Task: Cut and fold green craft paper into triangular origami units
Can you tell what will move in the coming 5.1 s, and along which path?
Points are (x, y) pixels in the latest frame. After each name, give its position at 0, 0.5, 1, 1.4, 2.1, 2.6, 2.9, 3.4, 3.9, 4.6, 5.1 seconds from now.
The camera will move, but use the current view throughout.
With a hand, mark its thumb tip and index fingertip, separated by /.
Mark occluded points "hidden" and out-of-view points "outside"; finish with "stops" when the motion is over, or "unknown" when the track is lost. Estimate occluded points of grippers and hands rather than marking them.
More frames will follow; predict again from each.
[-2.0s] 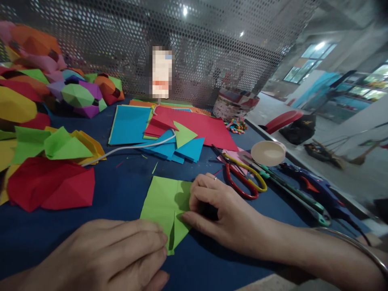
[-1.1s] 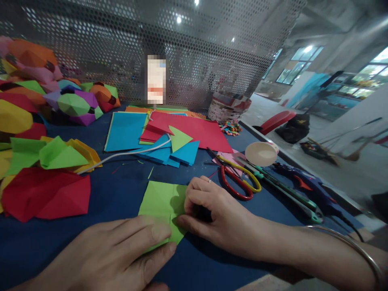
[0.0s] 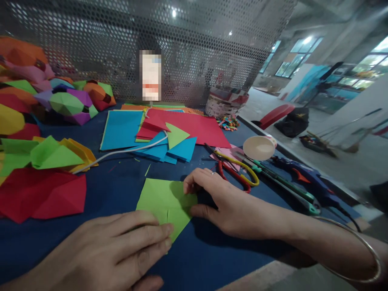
green craft paper square: (166, 206) (163, 211) (164, 210) (163, 213) (159, 213) (158, 214) (158, 213) (161, 212) (162, 217) (159, 218) (158, 217)
left hand: (162, 260)/(175, 247) (149, 255)/(163, 231) (140, 260)/(167, 267) (140, 246)/(159, 253) (138, 265)/(165, 269) outside/(174, 277) outside/(174, 268) (155, 276)/(171, 271) (125, 252)/(162, 247) (134, 280)/(161, 215) (132, 281)/(154, 217)
right hand: (191, 209)/(188, 198) (198, 226)/(170, 249) (170, 267)/(166, 250) (170, 256)/(169, 253) (160, 254)/(162, 253) (158, 247)/(165, 245) (161, 240)/(165, 243) (164, 238)/(168, 241) (165, 240)/(169, 241) (169, 258)/(170, 241) (170, 244)/(172, 233)

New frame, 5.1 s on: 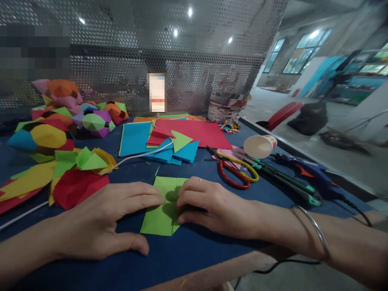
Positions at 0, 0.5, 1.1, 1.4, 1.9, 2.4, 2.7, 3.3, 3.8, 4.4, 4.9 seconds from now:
green craft paper square: (167, 205) (169, 203) (169, 202) (170, 200) (172, 202) (177, 201) (178, 198) (177, 194) (175, 198) stops
left hand: (149, 250)/(163, 204) (139, 214)/(170, 203) (131, 218)/(159, 208) (133, 216)/(163, 212) (150, 217)/(162, 230) (172, 207)/(172, 220) (176, 206)/(174, 219) (174, 206)/(172, 219) (174, 207)/(157, 208) (170, 205)/(155, 193) (157, 191)/(150, 182)
right hand: (176, 224)/(178, 218) (181, 207)/(178, 211) (183, 208)/(178, 212) (183, 207)/(181, 213) (205, 219)/(174, 236) (204, 225)/(175, 241) (202, 226)/(174, 241) (197, 226)/(166, 231) (198, 229)/(166, 237) stops

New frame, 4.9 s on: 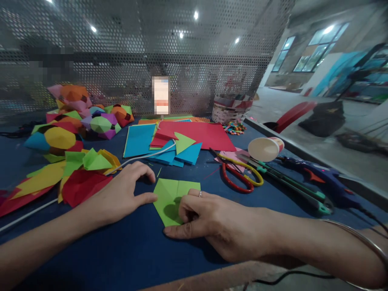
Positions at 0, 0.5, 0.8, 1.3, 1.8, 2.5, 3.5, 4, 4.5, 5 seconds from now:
green craft paper square: (175, 200) (174, 199) (172, 198) (173, 199) (175, 201) (175, 200) (176, 201) (180, 203) (175, 199) (150, 201)
scissors with red and yellow handles: (237, 171) (237, 171) (237, 171) (237, 171) (237, 171) (237, 171) (237, 171) (237, 171) (237, 171) (223, 165)
left hand: (158, 192)/(152, 183) (135, 234)/(177, 229) (128, 241)/(170, 220) (138, 214)/(167, 208) unknown
right hand: (196, 233)/(163, 238) (198, 232)/(166, 241) (194, 237)/(164, 238) (187, 235)/(165, 237) (192, 179)/(181, 176) (190, 182)/(181, 178) (194, 186)/(182, 181) (190, 188)/(185, 177) (190, 178)/(188, 176) (230, 167)/(221, 159)

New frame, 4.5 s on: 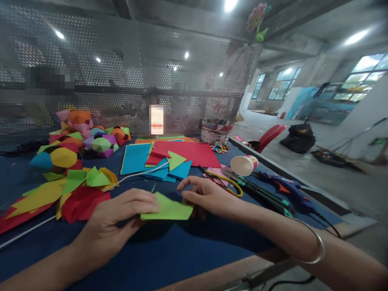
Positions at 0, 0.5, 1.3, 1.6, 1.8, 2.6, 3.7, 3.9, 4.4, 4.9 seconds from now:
green craft paper square: (168, 209) (148, 209) (147, 246) (146, 250) (148, 250) (147, 250) (148, 216) (153, 204) (170, 211) (170, 218)
scissors with red and yellow handles: (222, 181) (210, 180) (183, 219) (180, 225) (180, 227) (182, 227) (208, 179) (215, 181) stops
left hand: (146, 210)/(161, 211) (149, 191)/(151, 192) (151, 205)/(150, 222) (150, 208)/(150, 227) (150, 209)/(150, 225) (151, 211)/(152, 226) (138, 192)/(140, 190) (136, 190)/(136, 190) (136, 227)/(158, 231) (142, 238)/(166, 240)
right hand: (181, 191)/(180, 189) (215, 181)/(208, 175) (174, 238)/(170, 219) (166, 270)/(173, 235) (163, 278)/(174, 236) (165, 265)/(178, 237) (207, 177)/(204, 175) (181, 204)/(175, 178) (185, 207)/(181, 217) (185, 221)/(180, 232)

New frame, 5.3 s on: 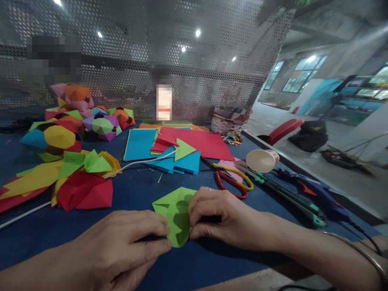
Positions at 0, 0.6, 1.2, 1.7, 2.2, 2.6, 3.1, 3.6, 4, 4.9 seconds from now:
green craft paper square: (178, 215) (173, 212) (173, 211) (175, 209) (177, 211) (179, 209) (180, 210) (179, 208) (182, 230) (178, 226)
left hand: (143, 250)/(180, 249) (146, 244)/(181, 246) (153, 256)/(180, 243) (163, 249)/(180, 242) (159, 244)/(179, 242) (160, 246)/(180, 244) (161, 245)/(179, 246) (157, 231)/(172, 234) (156, 237)/(174, 237) (156, 266)/(184, 265)
right hand: (187, 238)/(192, 237) (177, 215)/(185, 218) (180, 214)/(185, 216) (174, 231)/(185, 213) (186, 219)/(192, 201) (193, 199)/(189, 189) (200, 192)/(189, 193) (200, 201)/(186, 204) (204, 245)/(203, 259) (183, 230)/(196, 231)

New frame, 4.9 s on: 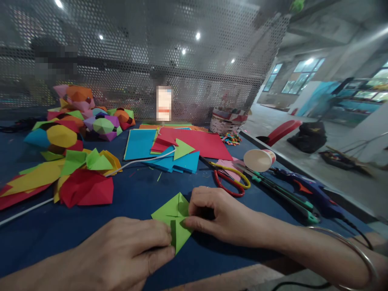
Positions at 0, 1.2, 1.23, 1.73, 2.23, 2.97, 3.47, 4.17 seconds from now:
green craft paper square: (176, 221) (178, 219) (178, 218) (179, 217) (178, 216) (178, 217) (177, 220) (163, 210)
left hand: (154, 257)/(182, 257) (165, 262)/(185, 248) (165, 263)/(185, 249) (171, 264)/(184, 252) (162, 263)/(181, 257) (161, 259)/(181, 256) (159, 239)/(176, 241) (169, 208)/(154, 203)
right hand: (181, 226)/(194, 226) (186, 226)/(197, 226) (187, 225)/(197, 226) (183, 236)/(196, 215) (201, 221)/(198, 207) (183, 242)/(190, 204) (195, 226)/(188, 202) (172, 219)/(176, 197)

